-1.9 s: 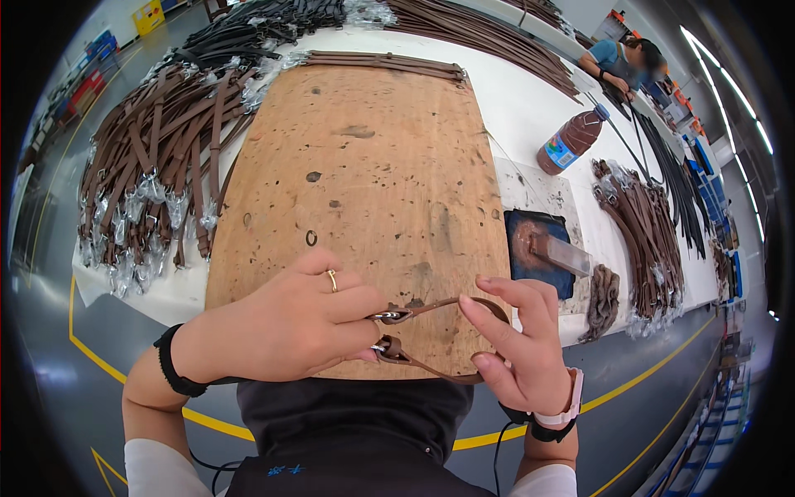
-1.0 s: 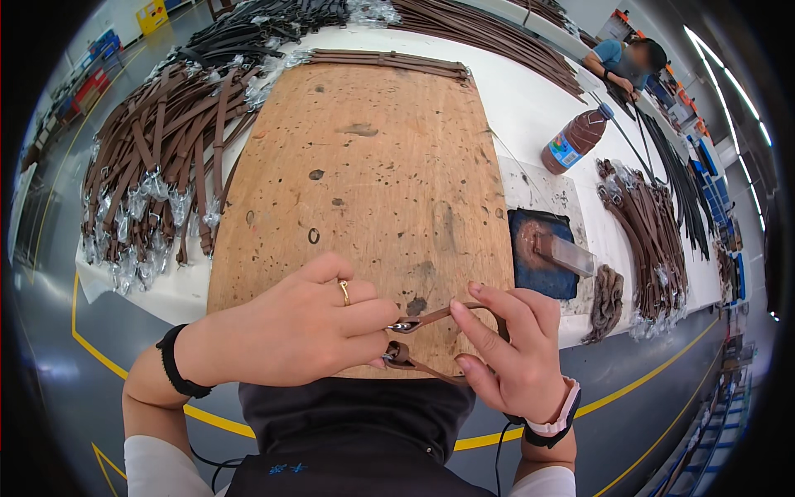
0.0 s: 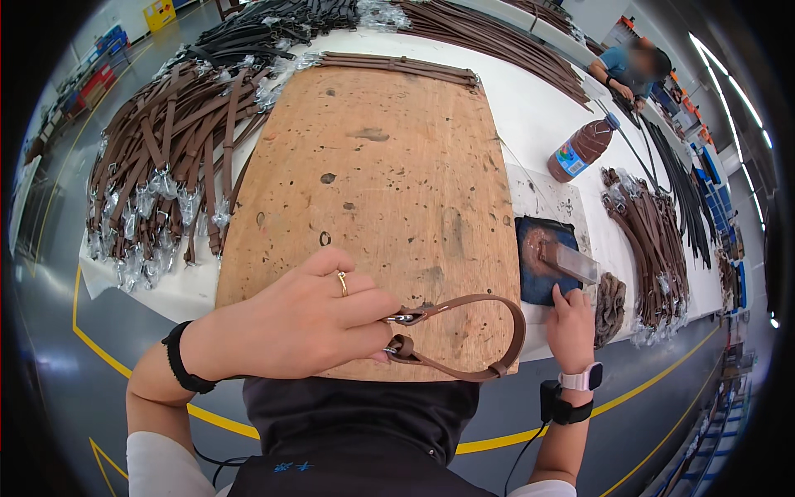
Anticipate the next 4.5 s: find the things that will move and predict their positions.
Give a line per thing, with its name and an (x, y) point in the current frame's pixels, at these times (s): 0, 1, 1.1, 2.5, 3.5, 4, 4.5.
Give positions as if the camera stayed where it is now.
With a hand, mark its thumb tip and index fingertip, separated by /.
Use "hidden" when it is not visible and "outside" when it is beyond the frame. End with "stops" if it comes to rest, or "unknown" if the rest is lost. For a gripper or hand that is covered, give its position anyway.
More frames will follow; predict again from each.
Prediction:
brown leather strap with metal clasps: (519, 323) (505, 249) (507, 249) (394, 67) (396, 84) stops
left hand: (369, 360)/(373, 339) (391, 337)/(393, 320) (391, 335)/(393, 319) (293, 59)/(287, 59) (312, 80)/(301, 74) (308, 80)/(301, 69) (310, 75)/(304, 64)
right hand: (559, 311)/(562, 286) (429, 336)/(430, 314) (430, 335)/(430, 311) (525, 77)/(517, 75) (490, 105)/(493, 101) stops

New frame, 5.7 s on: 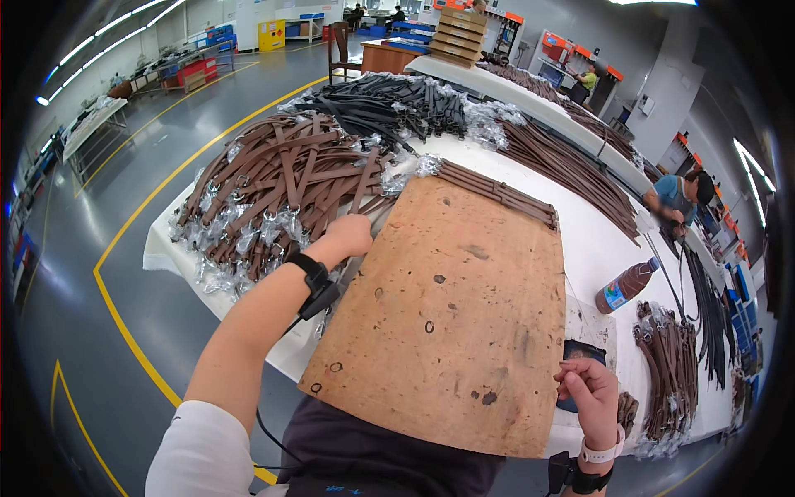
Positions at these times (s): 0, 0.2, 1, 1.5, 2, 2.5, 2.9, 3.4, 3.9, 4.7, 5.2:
brown leather strap with metal clasps: hidden (345, 247) (523, 362) (505, 386) (526, 414) (487, 451) (486, 455) (484, 459) (490, 461) (505, 473) (528, 447)
left hand: (362, 236)/(358, 237) (352, 210)/(344, 207) (489, 362)/(507, 335) (417, 370)/(425, 357) (426, 384)/(441, 365) (454, 417)/(471, 403) (450, 424)/(457, 411) (452, 426)/(462, 414) (454, 417)/(464, 405) (449, 404)/(459, 401) (459, 403)/(460, 388)
right hand: (569, 375)/(564, 367) (570, 382)/(567, 373) (571, 375)/(535, 346) (613, 406)/(607, 383) (632, 419)/(625, 395) (483, 415)/(493, 404) (483, 418)/(495, 410) (482, 420)/(494, 414) (482, 418)/(492, 410) (484, 415)/(495, 408) (518, 416)/(524, 412)

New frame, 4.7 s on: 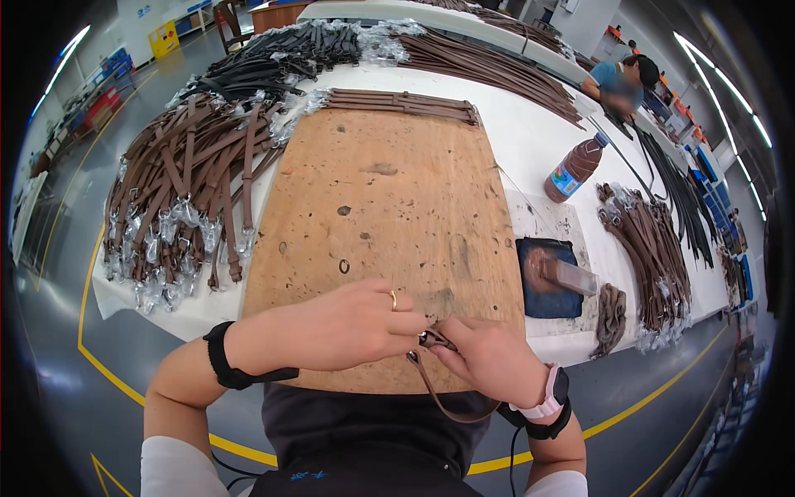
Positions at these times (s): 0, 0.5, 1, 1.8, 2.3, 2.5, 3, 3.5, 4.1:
brown leather strap with metal clasps: (478, 415) (496, 380) (497, 318) (500, 289) (505, 294) (504, 291) (513, 283) (523, 283) (498, 276)
clear plastic edge-paint applicator box: (570, 276) (570, 276) (573, 276) (575, 282) (573, 283) (580, 282) (605, 280) (594, 292) (533, 329)
left hand: (385, 349)/(396, 343) (393, 347)/(388, 330) (368, 318)/(373, 303) (368, 295)/(379, 282) (371, 299)/(380, 284) (369, 295)/(380, 282) (376, 289)/(385, 277) (398, 289)/(403, 276) (400, 309)/(401, 299)
right hand: (435, 351)/(447, 340) (478, 342)/(486, 335) (586, 297)/(601, 277) (579, 303)/(596, 284) (576, 299)/(588, 281) (587, 295)/(596, 281) (621, 300)/(621, 278) (621, 326)/(629, 278) (560, 373)/(593, 298)

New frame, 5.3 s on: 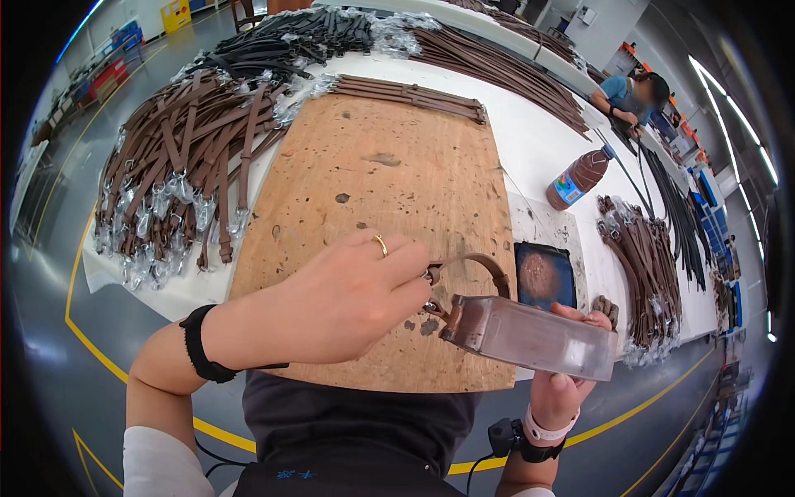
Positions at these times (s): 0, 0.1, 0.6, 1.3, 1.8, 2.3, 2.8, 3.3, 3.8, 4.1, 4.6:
brown leather strap with metal clasps: (504, 288) (507, 291) (507, 294) (524, 315) (522, 380) (524, 388) (524, 380) (516, 381) (511, 380) (514, 378) (516, 386)
clear plastic edge-paint applicator box: (530, 338) (528, 337) (528, 338) (585, 333) (560, 327) (547, 334) (532, 331) (552, 339) (540, 335) (559, 341) (537, 344)
left hand: (392, 308)/(404, 297) (393, 311)/(406, 300) (397, 315)/(410, 304) (394, 308)/(415, 298) (376, 327)/(400, 316) (396, 339)/(410, 330) (395, 348)/(418, 336) (387, 340)/(412, 337) (375, 349)/(412, 341) (382, 343)/(412, 340) (389, 350)/(418, 348)
right hand: (557, 378)/(590, 307) (551, 378)/(585, 305) (552, 383)/(587, 306) (613, 371)/(627, 309) (589, 362)/(605, 297) (577, 367)/(596, 301) (562, 365)/(586, 295) (575, 370)/(600, 307) (566, 369)/(588, 299) (579, 371)/(604, 309) (560, 381)/(591, 314)

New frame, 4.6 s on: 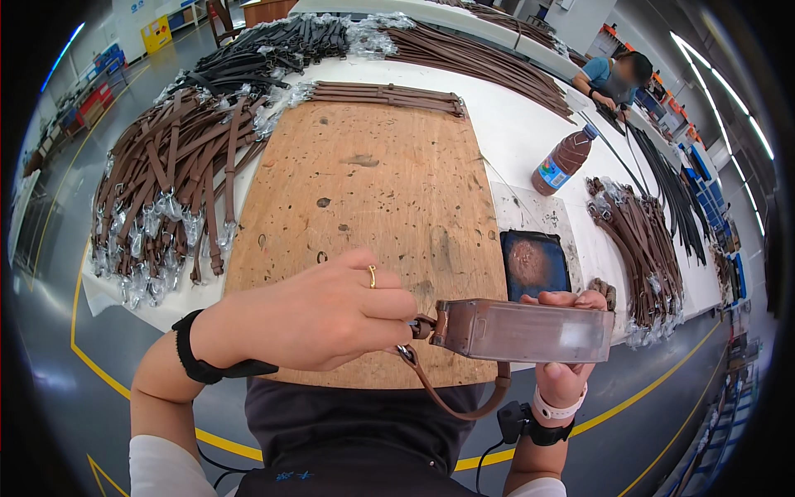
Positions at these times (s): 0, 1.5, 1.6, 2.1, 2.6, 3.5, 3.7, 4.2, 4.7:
brown leather strap with metal clasps: (503, 375) (493, 373) (492, 373) (494, 369) (500, 367) (488, 365) (481, 361) (485, 357) (486, 353)
clear plastic edge-paint applicator box: (523, 332) (520, 328) (519, 328) (540, 330) (585, 289) (555, 271) stops
left hand: (372, 346)/(400, 343) (364, 354)/(393, 342) (364, 353)/(393, 342) (367, 346)/(394, 339) (352, 337)/(380, 337) (344, 324)/(361, 323) (335, 326)/(349, 322) stops
right hand: (549, 368)/(579, 296) (552, 356)/(570, 286) (551, 356)/(569, 286) (564, 359)/(588, 294) (601, 306)/(612, 278) (572, 286)/(600, 269) (562, 299)/(574, 281) (544, 318)/(555, 298) (543, 317)/(552, 300)

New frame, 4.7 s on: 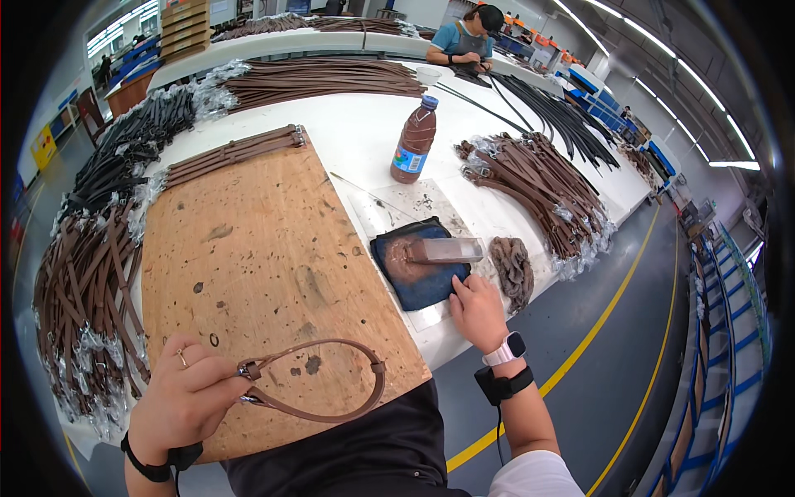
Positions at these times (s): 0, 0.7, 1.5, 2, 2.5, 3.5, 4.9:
brown leather strap with metal clasps: (380, 373) (383, 373) (375, 373) (384, 372) (379, 363) (338, 310) (331, 304)
left hand: (234, 398)/(240, 389) (244, 397)/(257, 387) (255, 408)/(272, 397) (259, 409)/(278, 399) (250, 401)/(257, 389) (256, 385)/(257, 369) (239, 378)/(240, 364)
right hand: (453, 300)/(455, 281) (455, 296)/(449, 267) (358, 401)/(324, 358) (384, 374)/(363, 333) (461, 305)/(451, 283) (348, 406)/(321, 362) (471, 301)/(466, 279)

